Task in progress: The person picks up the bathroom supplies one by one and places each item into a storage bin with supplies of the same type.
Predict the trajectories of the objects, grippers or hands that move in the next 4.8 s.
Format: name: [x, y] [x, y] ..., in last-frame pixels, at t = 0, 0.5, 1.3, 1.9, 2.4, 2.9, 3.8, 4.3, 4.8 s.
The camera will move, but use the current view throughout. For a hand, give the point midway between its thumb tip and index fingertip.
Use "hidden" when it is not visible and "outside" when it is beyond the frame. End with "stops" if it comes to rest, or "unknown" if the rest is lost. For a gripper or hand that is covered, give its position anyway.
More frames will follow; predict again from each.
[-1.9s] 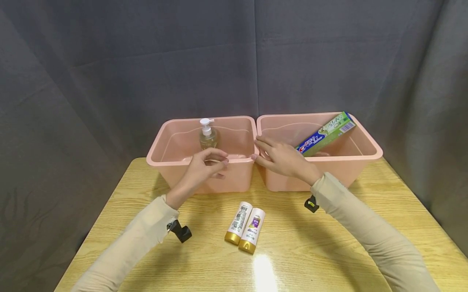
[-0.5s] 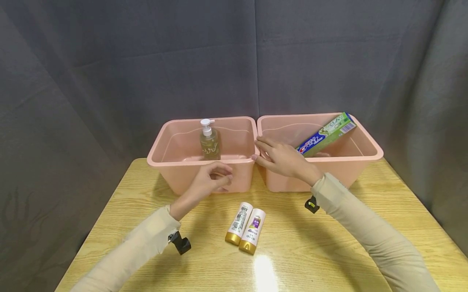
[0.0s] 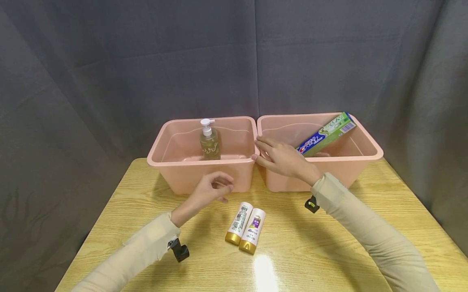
left hand: [234, 184] [236, 192] [239, 201] [242, 204] [244, 205] [247, 207] [243, 209] [242, 212] [244, 213]

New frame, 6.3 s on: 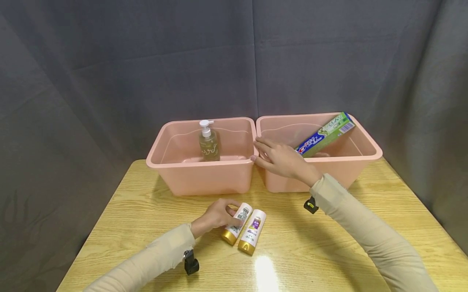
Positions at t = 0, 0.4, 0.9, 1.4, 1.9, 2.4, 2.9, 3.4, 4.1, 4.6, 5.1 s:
white bottle with gold cap and black text label: [237, 224] [236, 223] [236, 222] [236, 217] [237, 212] [237, 205] [236, 200] [235, 194] [235, 186] [236, 179] [235, 168]
left hand: [242, 212] [242, 211] [241, 210] [241, 204] [240, 201] [241, 194] [239, 188] [238, 184] [237, 176] [238, 169] [236, 159]

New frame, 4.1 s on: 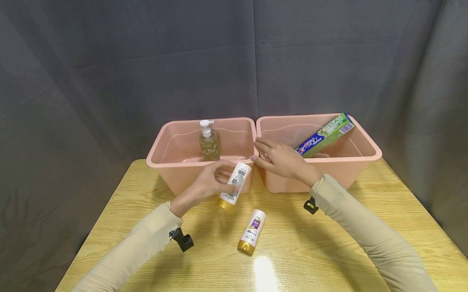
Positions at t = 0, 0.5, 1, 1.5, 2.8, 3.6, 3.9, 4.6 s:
white bottle with gold cap and black text label: [235, 186] [236, 179] [235, 168] [235, 154] [232, 136] [229, 141] [230, 142] [230, 145]
left hand: [237, 176] [238, 169] [236, 159] [236, 146] [230, 130] [228, 135] [229, 137] [229, 140]

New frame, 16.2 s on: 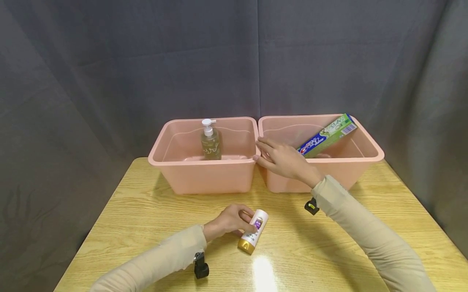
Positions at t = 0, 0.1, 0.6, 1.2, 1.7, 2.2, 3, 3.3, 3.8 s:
white bottle with gold cap and purple label: [254, 232] [254, 232] [258, 232] [254, 231] [255, 230] [252, 231] [251, 224] [251, 219] [250, 213]
left hand: [255, 219] [256, 220] [260, 221] [256, 221] [257, 221] [255, 221] [253, 213] [253, 208] [251, 203]

